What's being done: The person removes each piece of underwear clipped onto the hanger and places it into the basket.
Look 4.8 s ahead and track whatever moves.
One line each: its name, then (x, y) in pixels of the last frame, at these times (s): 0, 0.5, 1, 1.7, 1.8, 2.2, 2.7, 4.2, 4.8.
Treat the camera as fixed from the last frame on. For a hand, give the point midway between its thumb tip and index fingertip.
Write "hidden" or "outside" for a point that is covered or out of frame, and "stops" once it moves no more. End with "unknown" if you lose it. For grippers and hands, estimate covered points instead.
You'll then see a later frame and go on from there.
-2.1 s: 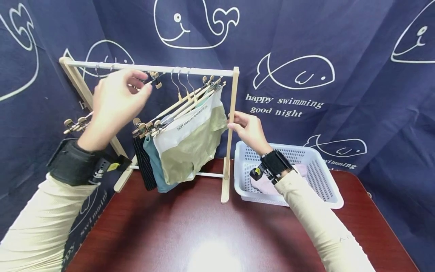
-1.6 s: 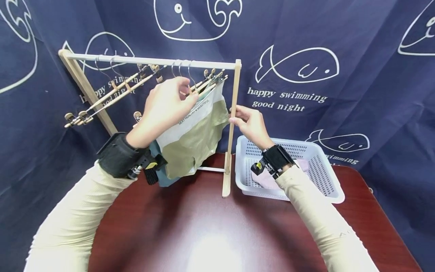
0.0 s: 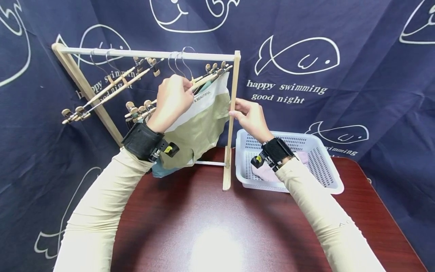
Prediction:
olive green underwear with white waistband: (196, 128) (193, 127) (182, 133) (176, 153) (178, 158) (199, 179) (224, 190) (228, 191) (227, 194)
wooden clip hanger: (192, 88) (191, 83) (181, 88) (171, 112) (173, 119) (194, 144) (215, 165) (218, 165) (219, 169)
left hand: (194, 89) (193, 82) (181, 89) (172, 115) (175, 120) (195, 143) (212, 164) (217, 166) (218, 167)
right hand: (233, 107) (233, 107) (233, 107) (236, 105) (237, 106) (233, 108) (233, 107) (272, 162) (270, 174)

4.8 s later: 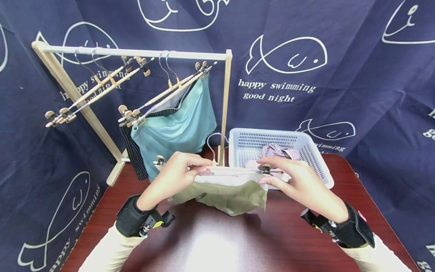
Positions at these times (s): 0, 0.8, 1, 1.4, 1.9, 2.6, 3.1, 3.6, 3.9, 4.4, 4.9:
olive green underwear with white waistband: (223, 193) (223, 195) (223, 195) (223, 195) (225, 194) (217, 213) (215, 212) (214, 213) (214, 214) (216, 223) (213, 222)
wooden clip hanger: (214, 168) (220, 168) (221, 168) (222, 169) (224, 169) (227, 168) (228, 168) (228, 162) stops
left hand: (212, 167) (221, 168) (222, 169) (222, 170) (224, 170) (227, 170) (228, 174) (230, 170) (228, 163) (234, 166) (234, 165)
right hand: (264, 172) (267, 169) (266, 169) (269, 171) (271, 172) (273, 168) (274, 157) (253, 147) (222, 181) (202, 202) (210, 203)

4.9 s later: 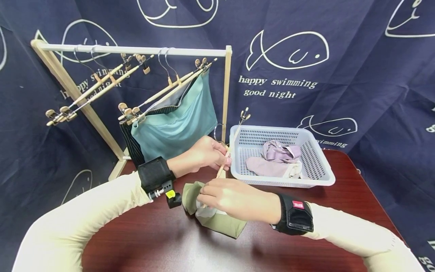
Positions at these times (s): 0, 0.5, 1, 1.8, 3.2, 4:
olive green underwear with white waistband: (213, 218) (210, 216) (210, 216) (205, 213) stops
wooden clip hanger: (226, 156) (223, 154) (223, 155) (224, 155) (212, 126) (154, 119)
left hand: (234, 162) (230, 156) (231, 157) (232, 157) (221, 131) (166, 123)
right hand: (211, 200) (215, 205) (217, 205) (216, 203) (209, 205) (207, 217)

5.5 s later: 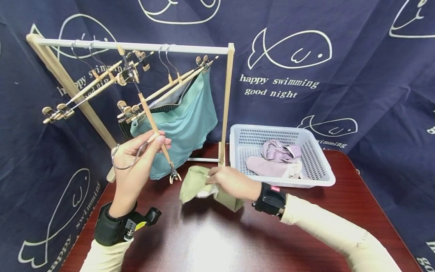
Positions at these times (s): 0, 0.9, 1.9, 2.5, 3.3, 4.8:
olive green underwear with white waistband: (206, 188) (258, 142) (256, 154) (254, 155) (260, 159) (260, 159)
wooden clip hanger: (155, 129) (147, 129) (147, 125) (141, 120) (115, 96) (111, 83)
left hand: (166, 136) (159, 136) (158, 130) (151, 123) (122, 101) (112, 83)
right hand: (213, 185) (264, 133) (261, 148) (261, 153) (231, 103) (227, 99)

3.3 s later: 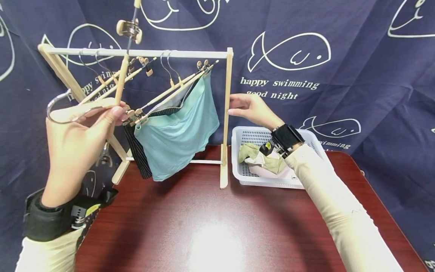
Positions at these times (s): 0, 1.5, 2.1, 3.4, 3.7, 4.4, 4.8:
wooden clip hanger: (118, 100) (115, 88) (121, 82) (132, 89) stops
left hand: (126, 105) (117, 88) (125, 81) (136, 87) (137, 86) (133, 87) (123, 81)

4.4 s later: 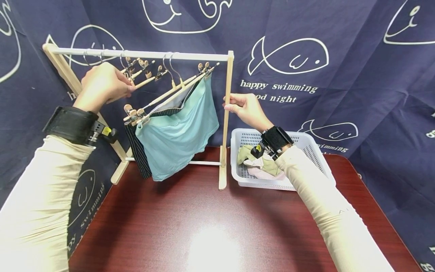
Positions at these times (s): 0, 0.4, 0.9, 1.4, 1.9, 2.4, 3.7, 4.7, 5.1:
teal underwear: (180, 131) (180, 131) (180, 131) (180, 131) (180, 131) (178, 133) (174, 147) (204, 194) (206, 195)
wooden clip hanger: (182, 88) (182, 88) (182, 88) (182, 88) (183, 88) (179, 88) (169, 107) (202, 161) (204, 163)
left hand: (136, 87) (126, 81) (146, 65) (181, 92) (176, 92) (183, 94) (172, 113) (201, 164) (203, 169)

